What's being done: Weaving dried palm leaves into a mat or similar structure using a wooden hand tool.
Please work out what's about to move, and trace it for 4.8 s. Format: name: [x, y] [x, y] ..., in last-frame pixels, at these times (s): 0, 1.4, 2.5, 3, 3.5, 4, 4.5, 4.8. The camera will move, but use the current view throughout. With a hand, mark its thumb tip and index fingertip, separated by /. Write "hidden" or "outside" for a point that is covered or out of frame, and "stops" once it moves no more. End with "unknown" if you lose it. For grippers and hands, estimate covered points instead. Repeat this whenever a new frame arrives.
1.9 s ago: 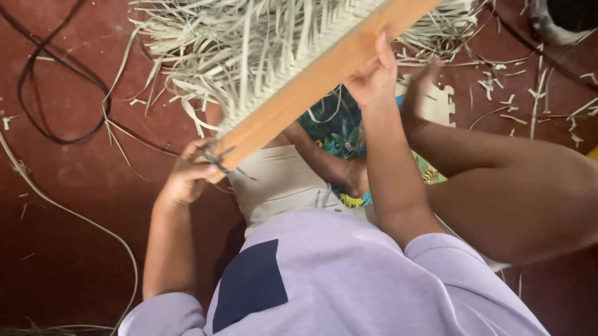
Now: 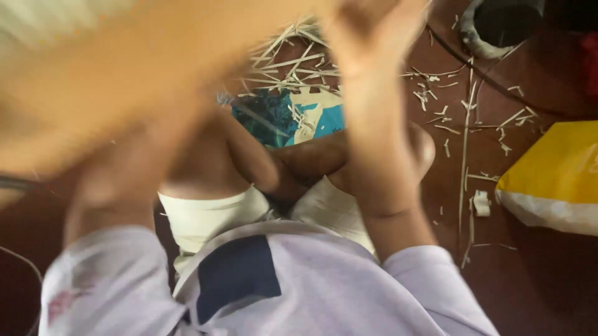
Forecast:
palm-leaf mat in wooden clamp: [159, 61] [286, 113] [281, 127] [279, 128] [287, 64] [262, 23] [275, 79] [287, 113]
left hand: [293, 149]/[292, 146] [235, 198]/[219, 158] [232, 189]/[223, 167] [227, 209]/[219, 156] [190, 160]/[165, 119] [199, 178]/[198, 153] [226, 212]/[237, 185] [241, 228]/[245, 224]
right hand: outside [314, 102]/[302, 108] [285, 153]/[307, 122] [310, 124]/[290, 133] [359, 31]/[347, 29] [371, 13]/[379, 6] [311, 55]/[326, 41] [298, 90]/[316, 84]

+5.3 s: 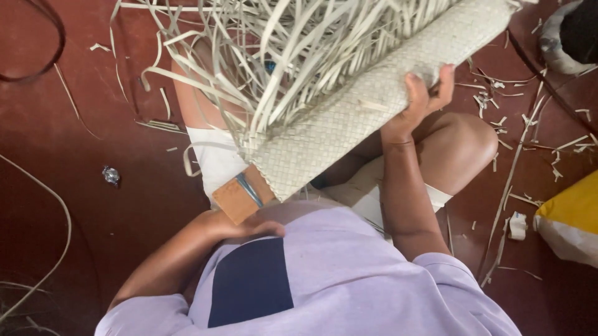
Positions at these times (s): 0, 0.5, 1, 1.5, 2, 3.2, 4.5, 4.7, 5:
palm-leaf mat in wooden clamp: [360, 107] [374, 101] [360, 104] [339, 99] [278, 83] [315, 88] [331, 96] stops
left hand: [275, 234]/[278, 190] [261, 207]/[261, 165] [257, 210]/[256, 171] [254, 201]/[252, 164] [164, 187]/[195, 170] [254, 205]/[241, 158] [279, 143]/[270, 161] [271, 152]/[262, 157] [254, 175]/[258, 165]
right hand: [391, 74]/[407, 75] [436, 86]/[462, 68] [406, 75]/[416, 64] [363, 98]/[376, 72] [335, 104]/[353, 79] [331, 115]/[335, 105] [283, 127]/[308, 141] [282, 129]/[307, 141] [281, 133]/[282, 125]

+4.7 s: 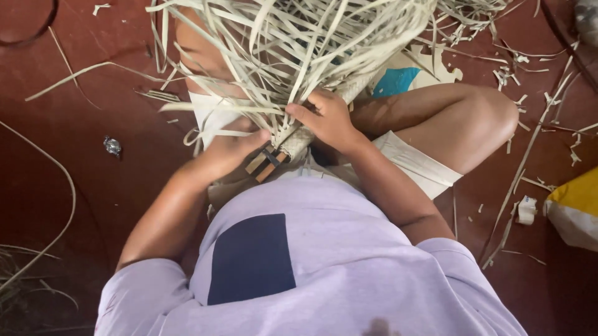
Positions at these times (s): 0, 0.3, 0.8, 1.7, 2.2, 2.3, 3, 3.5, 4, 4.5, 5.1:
left hand: [274, 132]/[264, 137] [255, 155]/[259, 145] [253, 130]/[251, 121] [257, 133]/[252, 128] [264, 118]/[247, 119] [270, 115]/[256, 122] [242, 122]/[236, 123] [263, 113]/[257, 104] [269, 115]/[261, 114] [275, 118]/[267, 115] [280, 121]/[276, 109]
right hand: [285, 107]/[311, 120] [284, 111]/[285, 103] [279, 111]/[283, 104] [282, 106]/[301, 98] [278, 114]/[280, 101] [279, 118]/[280, 109] [280, 139]/[281, 135] [284, 107]/[282, 102] [279, 140]/[280, 138] [372, 115]/[360, 117] [331, 128]/[336, 107]

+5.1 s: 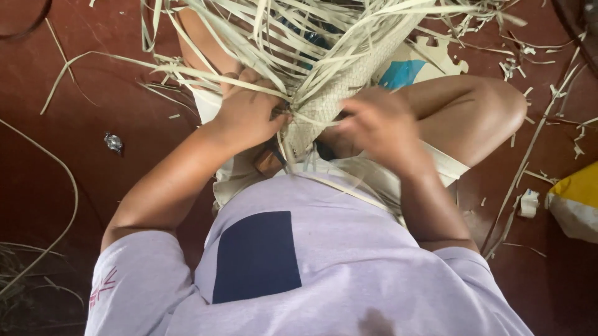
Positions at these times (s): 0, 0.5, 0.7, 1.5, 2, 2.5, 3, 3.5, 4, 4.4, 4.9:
left hand: [285, 117]/[281, 104] [263, 112]/[273, 97] [155, 80]/[155, 80] [275, 110]/[270, 105] [268, 107]/[269, 103] [266, 104]/[270, 103] [272, 105]/[267, 100] [269, 135]/[277, 147] [276, 116]/[273, 105] [282, 94]/[269, 101] [285, 73]/[267, 85]
right hand: [338, 125]/[343, 104] [292, 165]/[310, 150] [347, 142]/[348, 117] [286, 148]/[284, 142] [280, 138]/[295, 133] [464, 100]/[477, 70] [354, 109]/[351, 101] [281, 116]/[279, 104] [296, 118]/[293, 108] [299, 103]/[295, 88] [291, 112]/[296, 94]

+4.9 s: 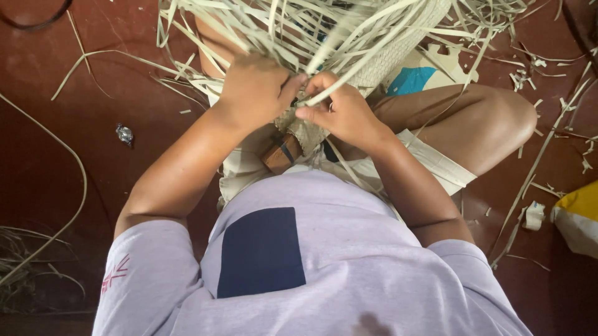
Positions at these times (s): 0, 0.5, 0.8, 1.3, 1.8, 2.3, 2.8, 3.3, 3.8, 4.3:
left hand: [299, 75]/[280, 86] [283, 102]/[273, 100] [275, 102]/[277, 101] [283, 109]/[281, 103] [285, 106]/[280, 104] [285, 104]/[284, 104] [288, 103]/[285, 103] [288, 104]/[282, 103] stops
right hand: [302, 115]/[309, 97] [304, 122]/[308, 112] [309, 103]/[305, 89] [301, 86]/[301, 79] [300, 80]/[304, 73] [289, 130]/[295, 123] [298, 136]/[315, 130] [297, 120]/[313, 115] [312, 76]/[320, 76] [309, 105]/[306, 90]

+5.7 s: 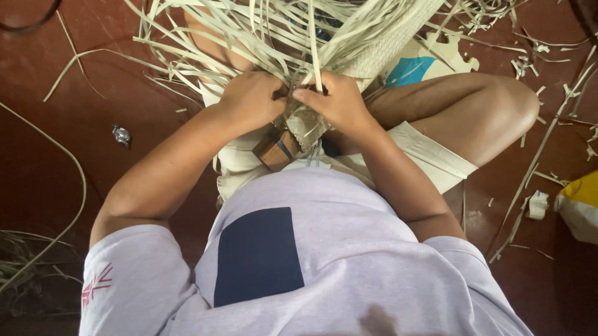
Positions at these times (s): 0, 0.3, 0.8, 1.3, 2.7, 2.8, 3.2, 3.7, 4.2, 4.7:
left hand: [283, 101]/[275, 98] [287, 100]/[279, 99] [284, 102]/[275, 96] [291, 106]/[289, 100] [296, 147]/[299, 142] [260, 103]/[269, 86] [275, 96]/[269, 93] [270, 99]/[269, 96] [271, 95]/[269, 101] [274, 97]/[273, 94]
right hand: [296, 96]/[303, 89] [297, 122]/[298, 116] [513, 24]/outside [310, 99]/[306, 96] [226, 93]/[210, 91] [203, 107]/[181, 114] [278, 81]/[266, 73] [305, 104]/[304, 99] [298, 102]/[300, 96] [297, 100]/[299, 97]

